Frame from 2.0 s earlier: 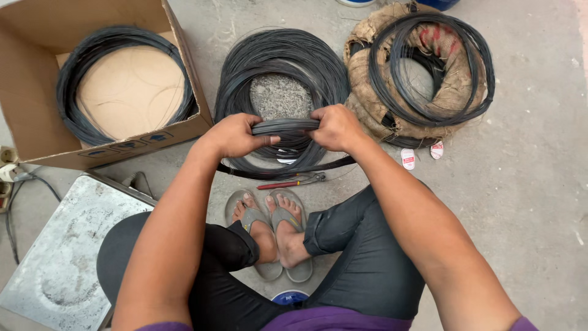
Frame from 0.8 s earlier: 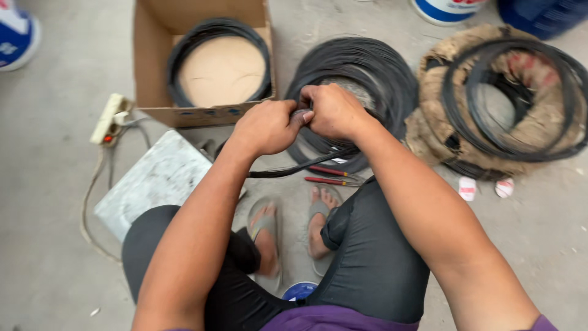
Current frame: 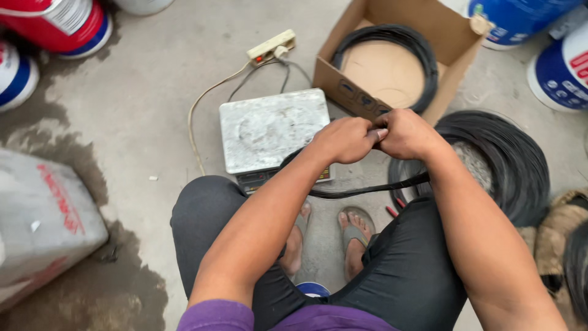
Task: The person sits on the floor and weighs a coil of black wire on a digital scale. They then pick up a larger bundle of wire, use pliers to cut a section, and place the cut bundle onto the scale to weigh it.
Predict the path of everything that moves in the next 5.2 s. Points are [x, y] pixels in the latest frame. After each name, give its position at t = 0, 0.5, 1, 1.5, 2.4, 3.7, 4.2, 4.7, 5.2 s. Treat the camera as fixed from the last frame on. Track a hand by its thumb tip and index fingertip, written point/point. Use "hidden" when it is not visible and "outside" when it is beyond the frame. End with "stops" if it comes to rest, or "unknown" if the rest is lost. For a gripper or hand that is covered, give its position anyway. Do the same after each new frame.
thin coil of black wire: [358, 161] [275, 175] [211, 212] [143, 218] [94, 210] [129, 201] [110, 190] [225, 129] [277, 116]
left hand: [382, 133]/[368, 143] [286, 142]/[272, 158] [189, 178]/[192, 193] [122, 180]/[130, 195] [101, 177]/[98, 185] [99, 177]/[98, 186] [91, 154]/[98, 161] [230, 102]/[224, 108] [288, 85]/[266, 51]
right hand: [376, 137]/[378, 141] [285, 149]/[287, 151] [197, 190]/[209, 183] [137, 201]/[147, 192] [118, 169]/[93, 157] [187, 210]/[186, 208] [167, 158]/[168, 164] [246, 102]/[250, 103] [295, 102]/[293, 97]

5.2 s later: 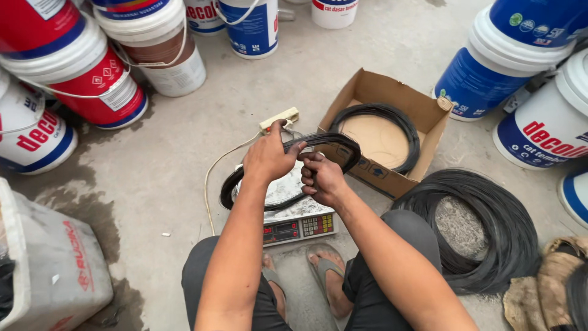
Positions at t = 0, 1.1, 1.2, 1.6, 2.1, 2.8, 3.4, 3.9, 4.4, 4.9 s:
left hand: [301, 146]/[284, 124] [312, 150]/[313, 148] [313, 156]/[312, 150] [304, 163]/[299, 145] [307, 153]/[300, 142] [300, 148]/[300, 139] [310, 159]/[308, 137] [298, 156]/[296, 147] [299, 162]/[303, 148] [308, 155]/[307, 142]
right hand: [304, 160]/[302, 157] [321, 138]/[319, 139] [317, 135]/[314, 136] [304, 138]/[300, 137] [321, 117]/[320, 115] [320, 152]/[313, 153] [310, 144]/[309, 146] [315, 179]/[320, 171] [319, 150]/[316, 154] [325, 128]/[323, 126]

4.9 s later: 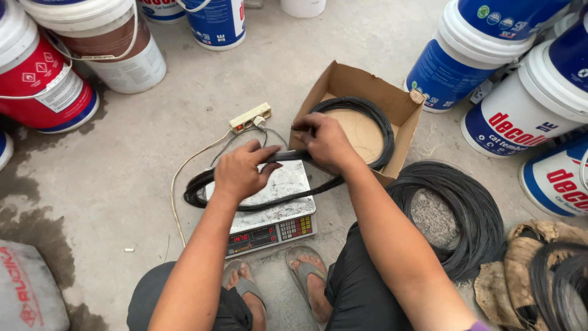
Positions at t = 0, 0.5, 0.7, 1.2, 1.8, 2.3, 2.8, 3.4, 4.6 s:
thin coil of black wire: [268, 180] [262, 177] [262, 178] [258, 179] [252, 175] [230, 181] [242, 180] [247, 183] [249, 178]
left hand: [278, 166]/[277, 151] [268, 162]/[259, 159] [268, 154]/[262, 161] [263, 151]/[261, 160] [248, 171]/[245, 156] [237, 160]/[246, 149] [244, 173]/[239, 166] [268, 175]/[261, 168] [255, 163]/[243, 159]
right hand: [296, 135]/[293, 132] [262, 176]/[268, 174] [265, 169]/[268, 171] [267, 156]/[271, 142] [293, 162]/[298, 123] [275, 189]/[277, 167] [270, 191]/[284, 182] [276, 186]/[290, 182] [283, 178]/[277, 128]

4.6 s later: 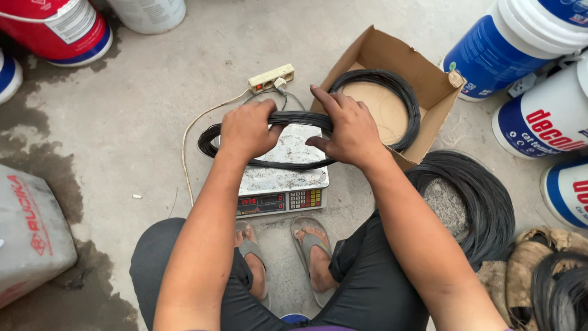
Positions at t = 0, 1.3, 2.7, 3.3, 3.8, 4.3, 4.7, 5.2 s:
thin coil of black wire: [274, 140] [302, 102] [376, 121] [395, 126] [387, 98] [383, 99] [377, 109] [377, 109]
left hand: [283, 124]/[270, 118] [238, 108]/[230, 103] [318, 97]/[310, 93] [353, 96]/[346, 90] [362, 64]/[347, 60] [369, 76]/[351, 66] [376, 94]/[363, 81] [410, 122]/[394, 107]
right hand: [310, 145]/[313, 88] [369, 109]/[374, 108] [464, 156]/[468, 157] [473, 165]/[472, 162] [449, 122]/[452, 121] [440, 117]/[450, 115] [431, 121]/[439, 117] [457, 146]/[465, 140]

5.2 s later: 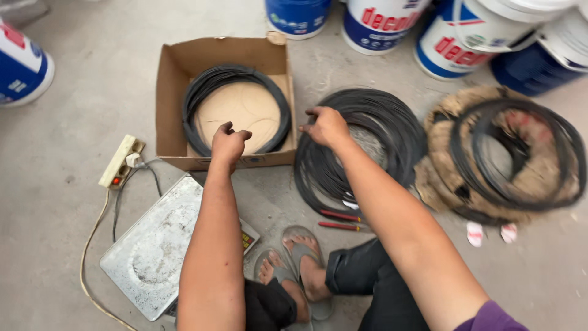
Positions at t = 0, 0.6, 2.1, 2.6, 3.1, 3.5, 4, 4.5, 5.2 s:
loose bundle of black wire: hidden [371, 174] [361, 163] [362, 164] [353, 167] [350, 169] [356, 167] [365, 163] [374, 151]
left hand: [249, 133]/[230, 124] [372, 168]/[355, 154] [379, 217]/[372, 201] [378, 215]/[370, 212] [369, 231]/[366, 207] [366, 221]/[363, 209] [381, 217]/[375, 207] [377, 204]/[378, 205] [392, 220]/[378, 227]
right hand: [302, 126]/[307, 112] [394, 185]/[398, 175] [387, 179]/[390, 177] [391, 190]/[398, 200] [373, 193]/[377, 202] [374, 205]/[376, 209] [375, 191]/[380, 196] [390, 181]/[404, 177] [403, 148]/[408, 171]

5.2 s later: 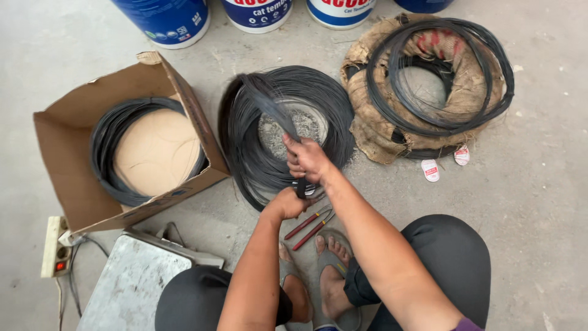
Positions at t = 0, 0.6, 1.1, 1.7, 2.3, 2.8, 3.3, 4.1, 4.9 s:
loose bundle of black wire: [265, 143] [288, 134] [290, 132] [283, 101] [290, 132] [272, 140] [268, 140] [266, 126] [283, 139]
left hand: [316, 201]/[307, 212] [315, 187]/[314, 190] [313, 185]/[311, 188] [280, 143]/[288, 138] [308, 119]/[303, 121] [284, 112]/[277, 123] [280, 114]/[277, 116] [282, 110]/[277, 123] [312, 149]/[314, 162]
right hand: [281, 131]/[296, 152] [329, 121]/[343, 139] [328, 135]/[344, 143] [303, 144]/[317, 143] [300, 157]/[307, 157] [339, 138]/[362, 143] [280, 143]/[269, 131] [263, 187]/[267, 193] [284, 115]/[287, 123]

